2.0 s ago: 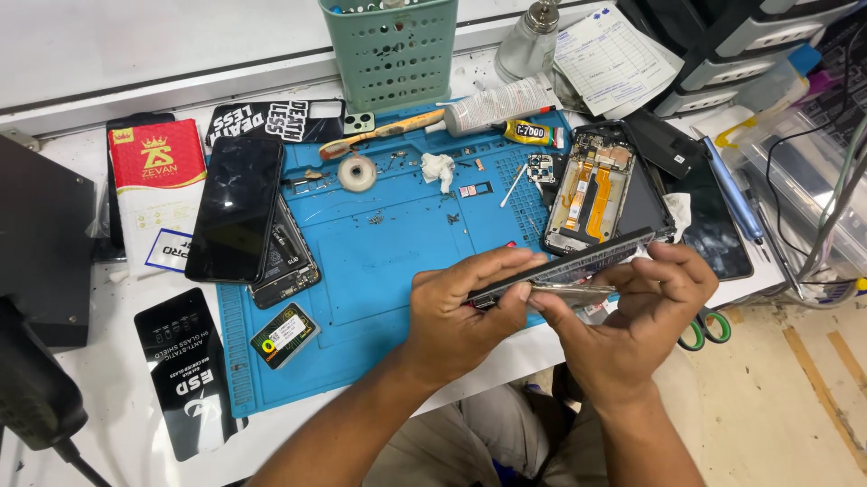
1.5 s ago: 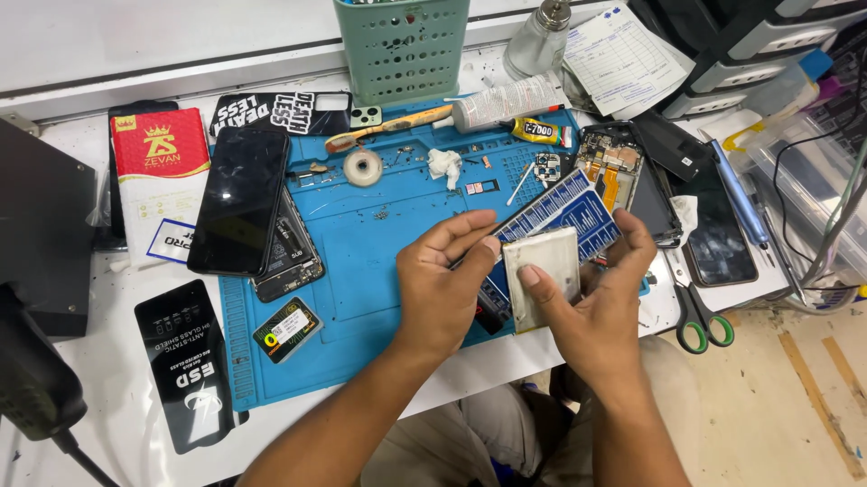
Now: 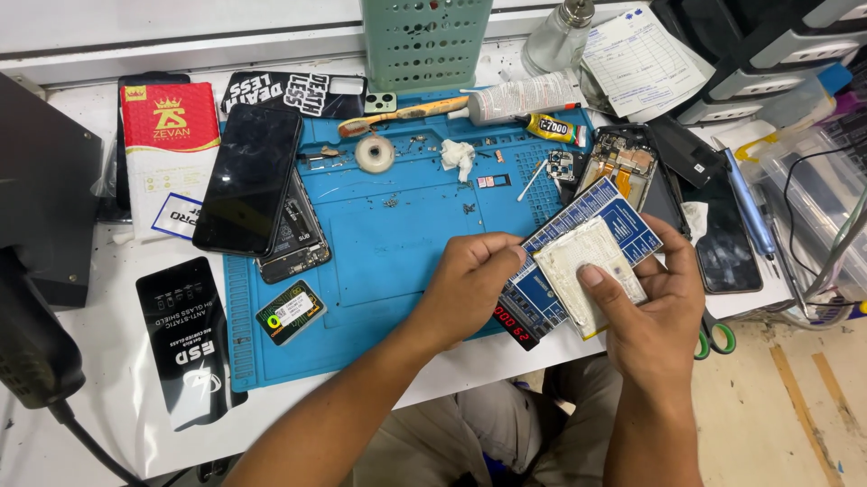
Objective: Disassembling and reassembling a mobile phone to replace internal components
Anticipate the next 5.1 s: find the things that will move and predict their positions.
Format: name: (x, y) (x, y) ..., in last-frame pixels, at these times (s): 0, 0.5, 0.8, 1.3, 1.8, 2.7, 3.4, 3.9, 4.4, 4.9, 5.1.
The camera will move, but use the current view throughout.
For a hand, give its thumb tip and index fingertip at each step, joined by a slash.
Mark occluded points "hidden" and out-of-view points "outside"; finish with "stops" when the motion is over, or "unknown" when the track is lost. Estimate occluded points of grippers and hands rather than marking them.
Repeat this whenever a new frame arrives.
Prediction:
blue battery tester board: (574, 262) (571, 260) (567, 264) (573, 276) (533, 231) (526, 234) (519, 231) (521, 223) (534, 229) stops
white phone battery: (589, 276) (589, 272) (590, 271) (599, 276) (563, 219) (553, 223) (546, 216) (550, 210) (561, 218) (556, 209) (555, 203)
gray charging cable: hidden hidden hidden hidden hidden (826, 357) (710, 436) (747, 409) (733, 375) (719, 434) (711, 429)
left hand: (523, 250)/(542, 274) (519, 257)/(515, 287) (529, 256)/(536, 280) (549, 275)/(578, 258) (506, 238)/(526, 218) (500, 238)/(517, 219) (490, 235)/(505, 214) (493, 230)/(510, 212) (508, 239)/(526, 219) (512, 251)/(530, 219) (513, 252)/(529, 220)
right hand: (590, 268)/(641, 223) (588, 266)/(633, 218) (586, 265)/(627, 212) (598, 270)/(635, 211) (770, 359)/(763, 353) (803, 367)/(806, 365) outside (782, 477)/(763, 473) (695, 412)/(693, 382) (565, 359)/(533, 371) (551, 351)/(522, 364)

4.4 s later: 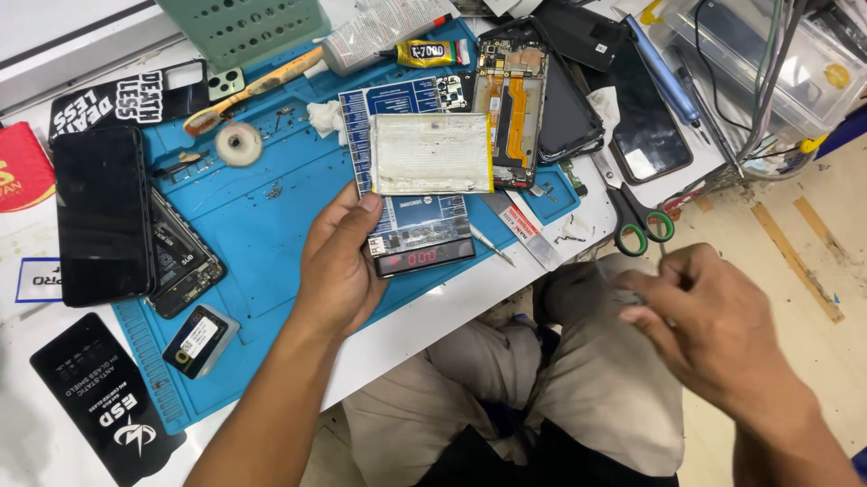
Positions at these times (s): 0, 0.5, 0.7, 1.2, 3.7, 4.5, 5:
blue battery tester board: (406, 176) (397, 175) (386, 170) (372, 172) (838, 59) (833, 48) (805, 49)
white phone battery: (431, 154) (415, 146) (404, 141) (386, 143) (835, 49) (834, 37) (824, 36)
gray charging cable: (657, 264) (641, 333) (630, 331) (629, 333) (794, 275) (792, 253) (785, 260)
left hand: (376, 197)/(398, 166) (385, 207)/(402, 166) (381, 210)/(397, 168) (378, 218)/(396, 190) (458, 267)/(430, 182) (451, 263)/(414, 170) (446, 253)/(410, 164)
right hand: (626, 313)/(623, 282) (480, 301)/(458, 321) (463, 298)/(443, 317) (455, 295)/(434, 313) outside outside/(863, 91) unknown

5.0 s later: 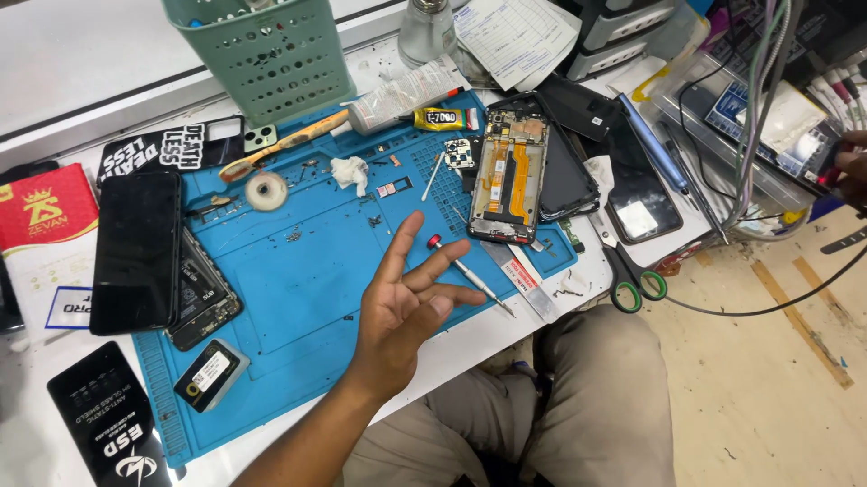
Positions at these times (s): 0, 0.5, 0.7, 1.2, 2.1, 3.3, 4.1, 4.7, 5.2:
blue battery tester board: (759, 130) (712, 123) stops
white phone battery: (788, 121) (766, 124) (766, 124) (766, 124) (766, 124) hidden hidden hidden hidden
gray charging cable: (740, 314) (711, 312) stops
opened phone with orange flex cables: (508, 176) (508, 176) (508, 176) (503, 174) (548, 144) stops
red-capped precision screwdriver: (470, 275) (470, 275) (470, 275) (470, 275) (470, 275) (470, 275) (536, 240) (518, 240) (529, 249)
left hand: (446, 299)/(418, 216) (411, 279)/(409, 231) (409, 277)/(406, 233) (392, 265)/(391, 233) (373, 255)/(374, 233) (342, 243)/(359, 234) (359, 261)/(379, 255) (372, 269)/(393, 263) (188, 228)/(113, 205)

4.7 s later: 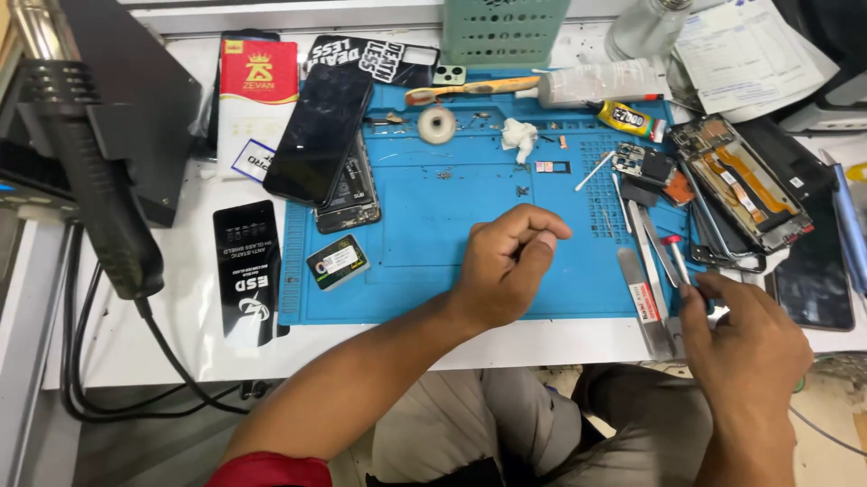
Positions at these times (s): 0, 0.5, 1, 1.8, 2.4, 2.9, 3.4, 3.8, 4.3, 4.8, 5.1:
red-capped precision screwdriver: (683, 271) (704, 283) stops
black smartphone body: (320, 134) (320, 134) (341, 118) (591, 151) (601, 178) (596, 171) (614, 175) (648, 226) (658, 234) (661, 240) (649, 247)
black phone housing frame: (320, 134) (320, 134) (341, 118) (596, 152) (607, 174) (601, 167) (617, 171) (652, 224) (662, 232) (685, 232) (678, 238)
left hand: (549, 236)/(567, 239) (383, 134)/(335, 89) (368, 144)/(302, 127) (543, 165)/(545, 176) (522, 195)/(575, 189) (512, 192)/(570, 185) (527, 190)/(591, 191) (562, 223)/(623, 250) (579, 246)/(624, 255) (591, 272)/(628, 266) (591, 277)/(621, 267)
right hand: (697, 287)/(702, 278) (717, 289)/(732, 278) (705, 252)/(724, 234) (584, 275)/(584, 207) (537, 270)/(571, 212) (524, 277)/(577, 213) (595, 274)/(637, 215) (705, 250)/(708, 240) (705, 254)/(714, 250) (699, 254)/(717, 251) (688, 256)/(699, 251)

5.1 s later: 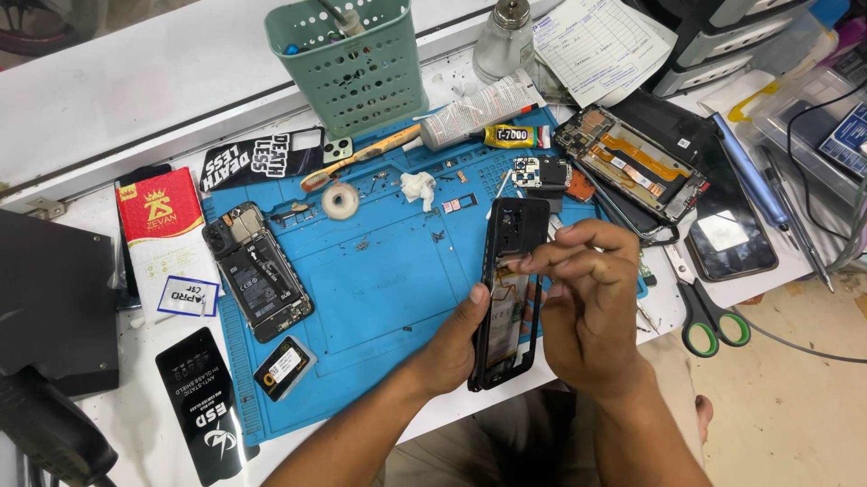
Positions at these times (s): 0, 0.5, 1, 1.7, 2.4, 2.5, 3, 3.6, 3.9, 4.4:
black smartphone body: (507, 294) (511, 301) (518, 301) (511, 303) (493, 286) (481, 277) (458, 280) (446, 274) (425, 261) (425, 258)
black phone housing frame: (512, 291) (521, 299) (527, 299) (525, 300) (503, 283) (490, 270) (471, 260) (479, 243) (496, 235) (533, 278)
left hand: (494, 314)/(532, 283) (503, 299)/(546, 277) (493, 298)/(547, 297) (495, 299)/(549, 288) (473, 281)/(530, 278) (463, 279)/(521, 269) (479, 295)/(485, 232) (457, 287)/(478, 241) (421, 263)/(448, 230) (422, 254)/(446, 234)
right hand: (560, 276)/(562, 274) (573, 278)/(581, 257) (583, 278)/(585, 256) (575, 269)/(590, 250) (502, 327)/(537, 247) (472, 355)/(506, 253) (476, 341)/(487, 251) (492, 325)/(490, 247) (566, 298)/(500, 242) (645, 282)/(523, 300)

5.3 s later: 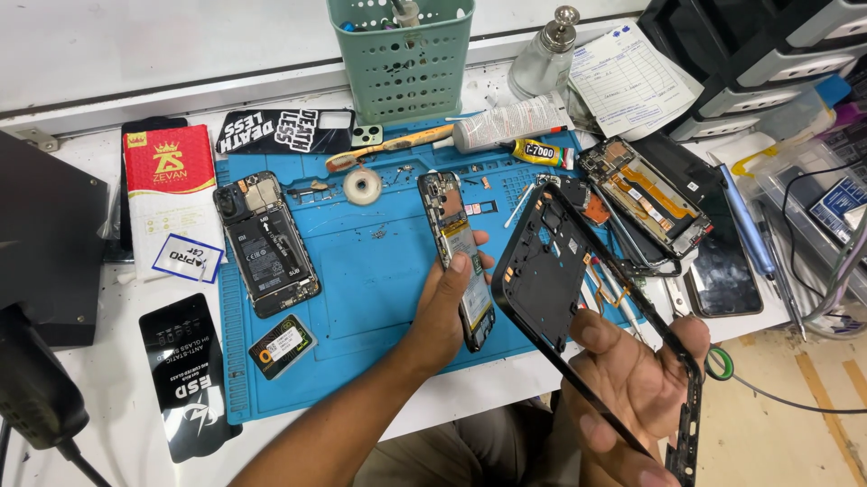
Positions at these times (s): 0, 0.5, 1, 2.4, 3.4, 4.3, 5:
black smartphone body: (457, 260) (457, 259) (459, 261) (466, 264) (469, 259) (470, 259) (433, 249)
black phone housing frame: (599, 318) (602, 325) (603, 325) (621, 291) (705, 268) (721, 260) (592, 248)
left hand: (456, 258)/(485, 239) (460, 258)/(486, 239) (462, 258)/(487, 239) (487, 277)/(492, 242) (493, 286)/(471, 219) (494, 284)/(475, 222) (464, 260)/(446, 222)
right hand: (693, 318)/(601, 344) (692, 317)/(607, 345) (690, 316)/(612, 347) (703, 314)/(618, 324) (789, 325)/(681, 284) (799, 334)/(690, 281) (571, 293)/(626, 239)

